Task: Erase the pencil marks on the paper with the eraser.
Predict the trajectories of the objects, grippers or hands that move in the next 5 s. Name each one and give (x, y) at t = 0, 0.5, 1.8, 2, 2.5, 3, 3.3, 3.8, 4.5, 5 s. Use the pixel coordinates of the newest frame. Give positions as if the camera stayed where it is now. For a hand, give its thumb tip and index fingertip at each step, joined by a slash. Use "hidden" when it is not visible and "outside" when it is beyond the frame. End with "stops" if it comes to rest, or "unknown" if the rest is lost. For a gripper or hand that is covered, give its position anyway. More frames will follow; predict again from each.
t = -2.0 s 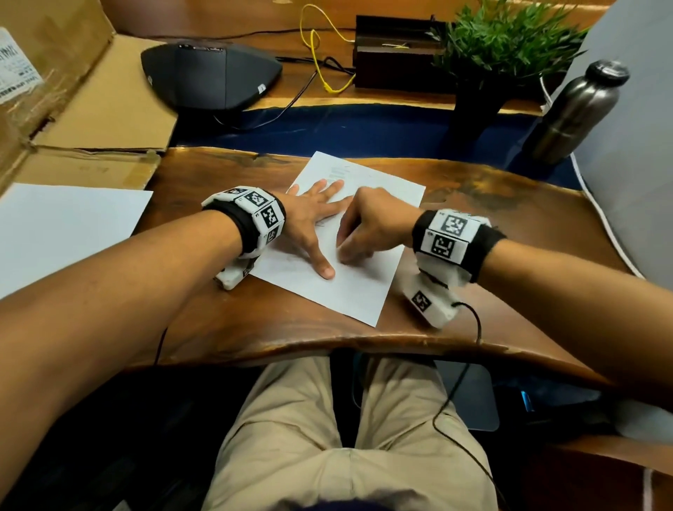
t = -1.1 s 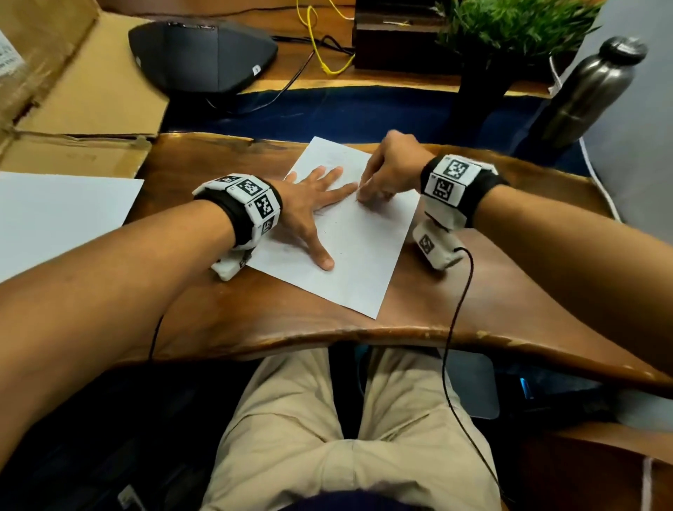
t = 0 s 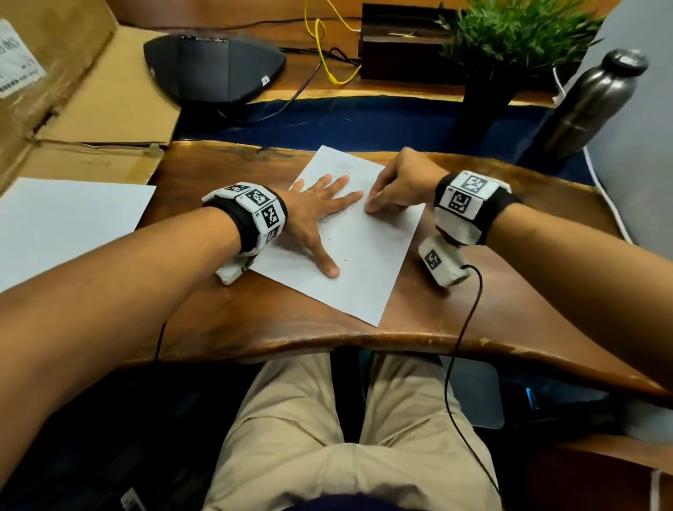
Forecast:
small white eraser: (368, 209) (384, 204) (357, 238) (372, 210) (350, 240) (360, 195) (354, 208) (366, 190) (370, 207) (369, 188)
left hand: (333, 274)/(360, 192) (374, 301)/(407, 265) (346, 262)/(363, 182) (347, 263)/(364, 183) (345, 262)/(358, 176) stops
right hand: (365, 207)/(372, 201) (382, 208)/(388, 203) (357, 235)/(360, 229) (367, 210)/(373, 203) (351, 238)/(354, 230) (354, 197)/(361, 188) (355, 209)/(361, 201) (358, 192)/(367, 181) (368, 210)/(369, 203) (366, 197)/(366, 189)

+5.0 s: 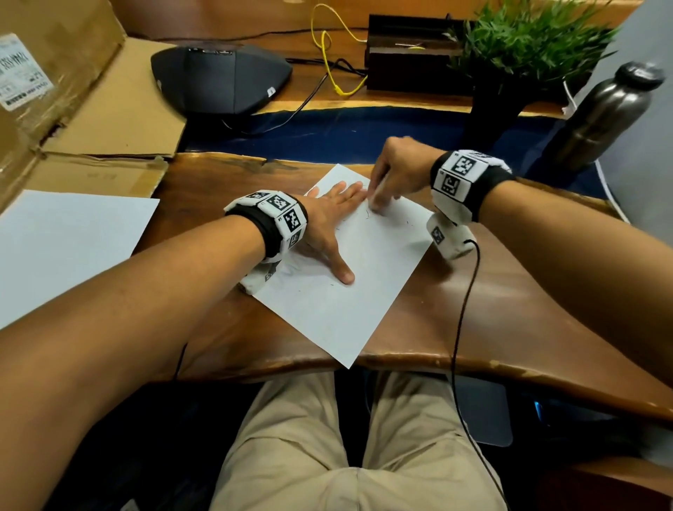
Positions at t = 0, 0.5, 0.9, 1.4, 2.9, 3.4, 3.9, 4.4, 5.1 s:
small white eraser: (374, 202) (379, 203) (385, 205) (391, 208) (413, 213) (381, 211) (367, 237) (379, 203) (380, 210)
left hand: (350, 279)/(363, 187) (350, 277)/(364, 186) (349, 280)/(365, 187) (348, 280)/(367, 188) (370, 267)/(390, 208) (370, 270)/(375, 188) stops
right hand: (371, 211)/(371, 202) (376, 212)/(376, 204) (383, 219)/(380, 211) (388, 219)/(384, 211) (413, 217)/(413, 210) (377, 211)/(381, 205) (366, 239)/(373, 232) (374, 203)/(382, 194) (375, 213)/(385, 202)

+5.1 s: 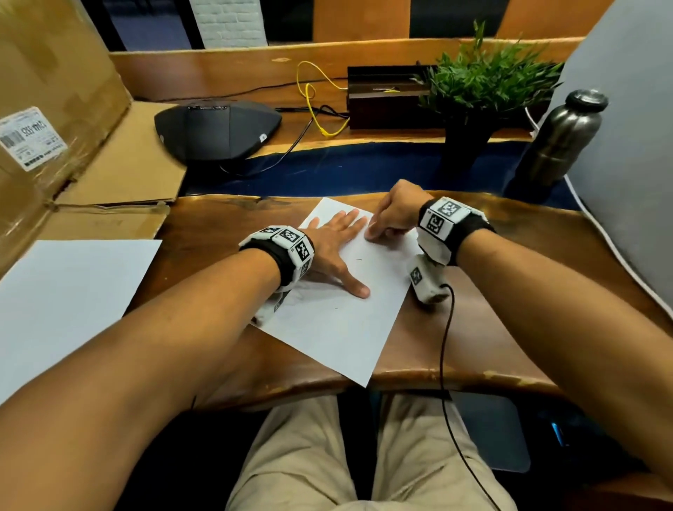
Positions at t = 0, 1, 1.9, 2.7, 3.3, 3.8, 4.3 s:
white paper sheet with pencil marks: (340, 282) (340, 282) (337, 282) (354, 267) stops
small white eraser: (368, 235) (388, 244) (366, 242) (369, 273) (356, 316) (346, 294) (348, 270)
left hand: (365, 292)/(365, 218) (357, 249)/(364, 216) (346, 289)/(353, 224) (343, 272)/(329, 220) (333, 332)/(339, 251) stops
right hand: (363, 238)/(372, 228) (390, 245)/(396, 242) (366, 239)/(373, 235) (371, 273)/(373, 268) (354, 320)/(358, 313) (347, 298)/(348, 289) (345, 270)/(345, 262)

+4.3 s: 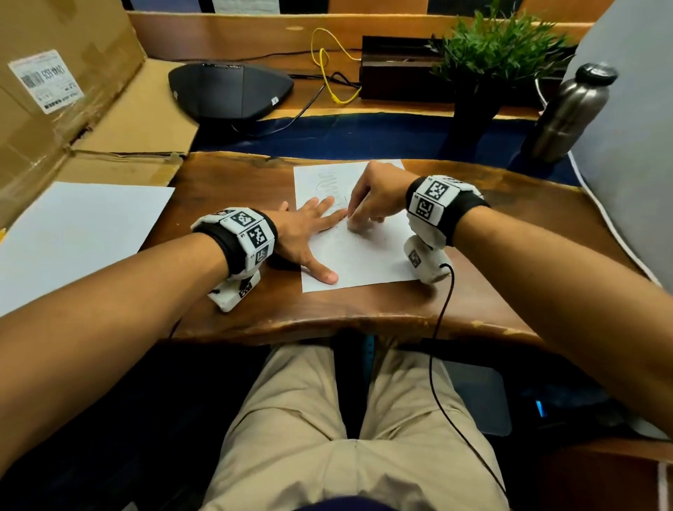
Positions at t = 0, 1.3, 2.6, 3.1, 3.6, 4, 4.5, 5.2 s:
small white eraser: (351, 225) (337, 231) (335, 232) (352, 252) (369, 233) (369, 232) (369, 233) (350, 211)
left hand: (336, 279)/(343, 211) (333, 280)/(340, 213) (336, 279)/(334, 204) (336, 281)/(337, 206) (340, 265)/(348, 204) (329, 282)/(350, 236) (337, 267)/(352, 227) (339, 267)/(347, 195)
right hand: (348, 225)/(349, 218) (334, 233)/(334, 226) (335, 232)/(336, 226) (352, 253)/(351, 248) (368, 235)/(369, 229) (368, 234)/(370, 230) (368, 235)/(370, 229) (348, 211)/(351, 204)

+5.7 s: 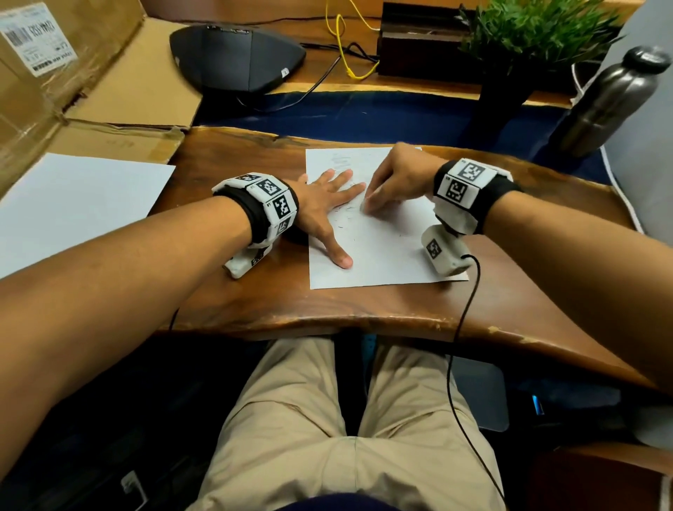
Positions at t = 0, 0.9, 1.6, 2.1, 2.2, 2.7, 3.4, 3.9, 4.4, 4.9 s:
white paper sheet with pencil marks: (374, 212) (374, 212) (374, 212) (374, 212) (374, 212) (374, 212) (379, 194) (361, 199) stops
small white eraser: (365, 208) (359, 208) (357, 196) (345, 240) (345, 225) (365, 190) (418, 203) (415, 192) (380, 215) (396, 189)
left hand: (349, 262)/(361, 183) (350, 262)/(361, 184) (350, 261)/(357, 180) (349, 261)/(352, 177) (350, 261)/(353, 177) (355, 260)/(353, 177) (346, 220)/(340, 209) (356, 227)/(356, 216) (362, 239)/(385, 176) (365, 242)/(385, 176)
right hand: (363, 209)/(367, 201) (357, 211)/(368, 205) (353, 196)/(365, 188) (347, 238)/(354, 230) (346, 226)/(357, 219) (359, 187)/(372, 181) (416, 204)/(423, 198) (413, 196)/(417, 191) (384, 211)/(388, 207) (391, 189)/(401, 184)

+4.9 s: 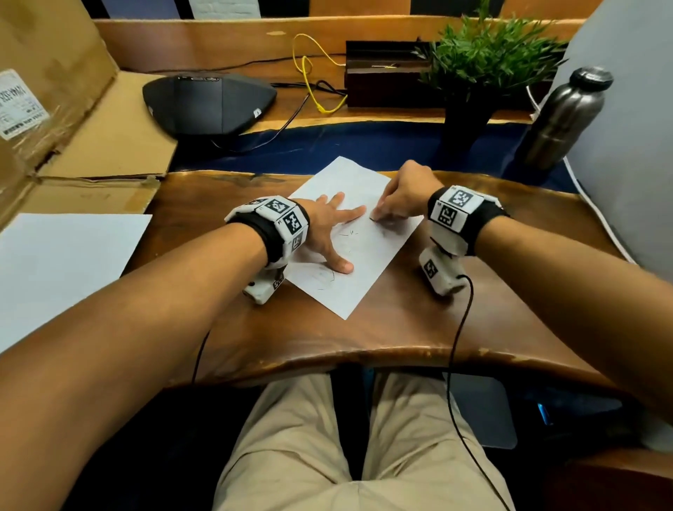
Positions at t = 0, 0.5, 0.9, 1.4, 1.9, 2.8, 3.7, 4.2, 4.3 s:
small white eraser: (373, 217) (355, 248) (348, 258) (361, 221) (341, 251) (361, 212) (355, 240) (352, 250) (355, 242)
right hand: (369, 218)/(378, 212) (358, 246)/(361, 243) (352, 256)/(353, 253) (358, 221)/(367, 216) (347, 247)/(350, 245) (356, 211)/(365, 206) (361, 235)/(365, 237) (354, 245)/(358, 244) (355, 240)/(362, 239)

